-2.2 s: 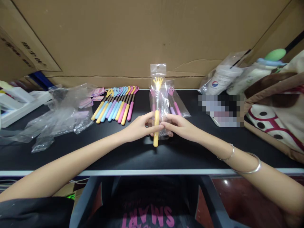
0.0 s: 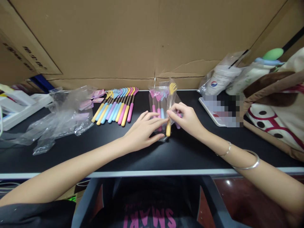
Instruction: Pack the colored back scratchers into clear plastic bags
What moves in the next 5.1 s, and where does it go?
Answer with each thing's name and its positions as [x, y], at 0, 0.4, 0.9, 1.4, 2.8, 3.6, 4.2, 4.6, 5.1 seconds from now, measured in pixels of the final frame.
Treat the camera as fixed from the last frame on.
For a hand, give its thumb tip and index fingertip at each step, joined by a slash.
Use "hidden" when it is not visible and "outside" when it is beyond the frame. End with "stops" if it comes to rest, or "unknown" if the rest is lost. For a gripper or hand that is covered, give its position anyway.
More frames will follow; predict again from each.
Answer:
left hand: [163, 134]/[169, 120] [166, 139]/[170, 122] [162, 133]/[165, 123] [159, 125]/[163, 121] [162, 131]/[163, 127] [162, 131]/[163, 127] [157, 125]/[159, 120] [121, 110]/[122, 108] [86, 128]/[90, 121]
right hand: [168, 111]/[172, 117] [166, 114]/[168, 117] [163, 126]/[163, 115] [166, 131]/[162, 119] [167, 124]/[163, 118] [169, 122]/[163, 119] [171, 122]/[163, 118] stops

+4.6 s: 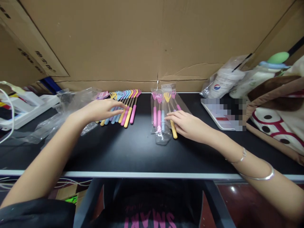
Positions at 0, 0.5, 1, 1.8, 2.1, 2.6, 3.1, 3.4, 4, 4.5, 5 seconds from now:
clear plastic bag: hidden [74, 124] [61, 97] [150, 108] [149, 108] [151, 117] [149, 122] [148, 126] stops
left hand: [124, 111]/[125, 110] [90, 128]/[94, 122] [72, 92]/[77, 89] [155, 120]/[157, 117] [153, 120]/[157, 115] [159, 127]/[164, 114] [153, 122]/[159, 113] [152, 124]/[159, 117] stops
right hand: [174, 124]/[166, 121] [174, 124]/[166, 121] [174, 124]/[166, 120] [169, 125]/[158, 120] [163, 130]/[157, 121] [162, 132]/[159, 124] [168, 128]/[160, 123] [167, 132]/[154, 129] [165, 133]/[152, 128] [165, 132]/[152, 128] [165, 131]/[155, 125]

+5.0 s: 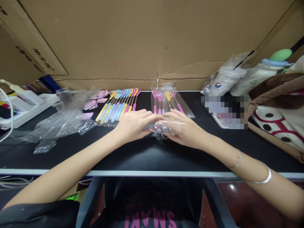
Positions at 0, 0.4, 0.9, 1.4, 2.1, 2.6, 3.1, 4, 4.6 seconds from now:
clear plastic bag: [150, 125] [150, 124] [150, 125] [151, 128] [152, 128] [152, 128] [150, 127] [134, 100] [131, 99]
left hand: [153, 125]/[160, 117] [150, 126]/[158, 116] [153, 127]/[158, 117] [155, 130]/[162, 120] [154, 129]/[163, 119] [157, 128]/[165, 121] [154, 126]/[163, 119] [132, 102]/[137, 95] [129, 100]/[133, 93]
right hand: [166, 130]/[156, 124] [166, 130]/[157, 124] [166, 131]/[155, 125] [165, 133]/[152, 129] [165, 133]/[156, 129] [165, 132]/[153, 129] [165, 132]/[153, 127] [157, 117]/[152, 116] [140, 115]/[135, 113]

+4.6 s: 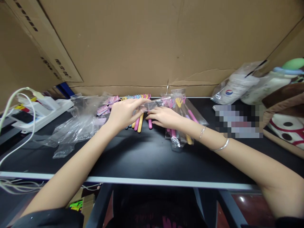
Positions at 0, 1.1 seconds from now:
pink back scratcher: [150, 113] [154, 108]
right hand: [152, 122]/[146, 119] [156, 113]/[154, 110]

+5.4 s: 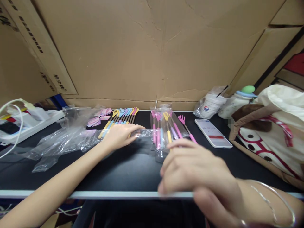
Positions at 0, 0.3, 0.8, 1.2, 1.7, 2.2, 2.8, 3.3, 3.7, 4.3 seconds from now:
pink back scratcher: [189, 132] [189, 132] [192, 137] [192, 126] [182, 127] [182, 129] [180, 132] [181, 134] [183, 137] [182, 147]
left hand: [137, 133]/[143, 129] [137, 134]/[142, 131] [137, 135]/[141, 131] [138, 135]/[142, 131] [136, 138]/[144, 131] [136, 138]/[144, 131] [139, 138]/[144, 132] [143, 141]/[145, 132] [145, 142]/[144, 132] [143, 136]/[146, 128]

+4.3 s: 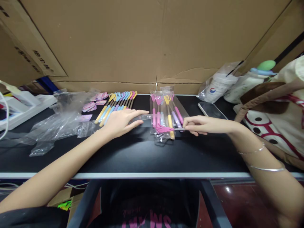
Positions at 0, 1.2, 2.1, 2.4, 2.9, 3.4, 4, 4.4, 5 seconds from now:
clear plastic bag: [133, 121] [134, 126] [133, 125] [133, 123] [130, 126] [123, 128] [110, 130] stops
pink back scratcher: [188, 129] [184, 127] [183, 126] [185, 123] [183, 126] [182, 126] [181, 127] [184, 126] [181, 127]
left hand: [143, 120]/[146, 113] [146, 128]/[150, 120] [146, 130]/[150, 118] [145, 127]/[147, 116] [145, 125]/[150, 116] [145, 124]/[149, 117] [147, 124]/[150, 119] [146, 124]/[143, 118] [148, 122]/[147, 120]
right hand: [184, 129]/[188, 132] [179, 126]/[179, 128] [179, 128]/[178, 127] [183, 124]/[182, 125] [178, 127]/[178, 127] [176, 127]/[176, 127] [172, 128]/[171, 127] stops

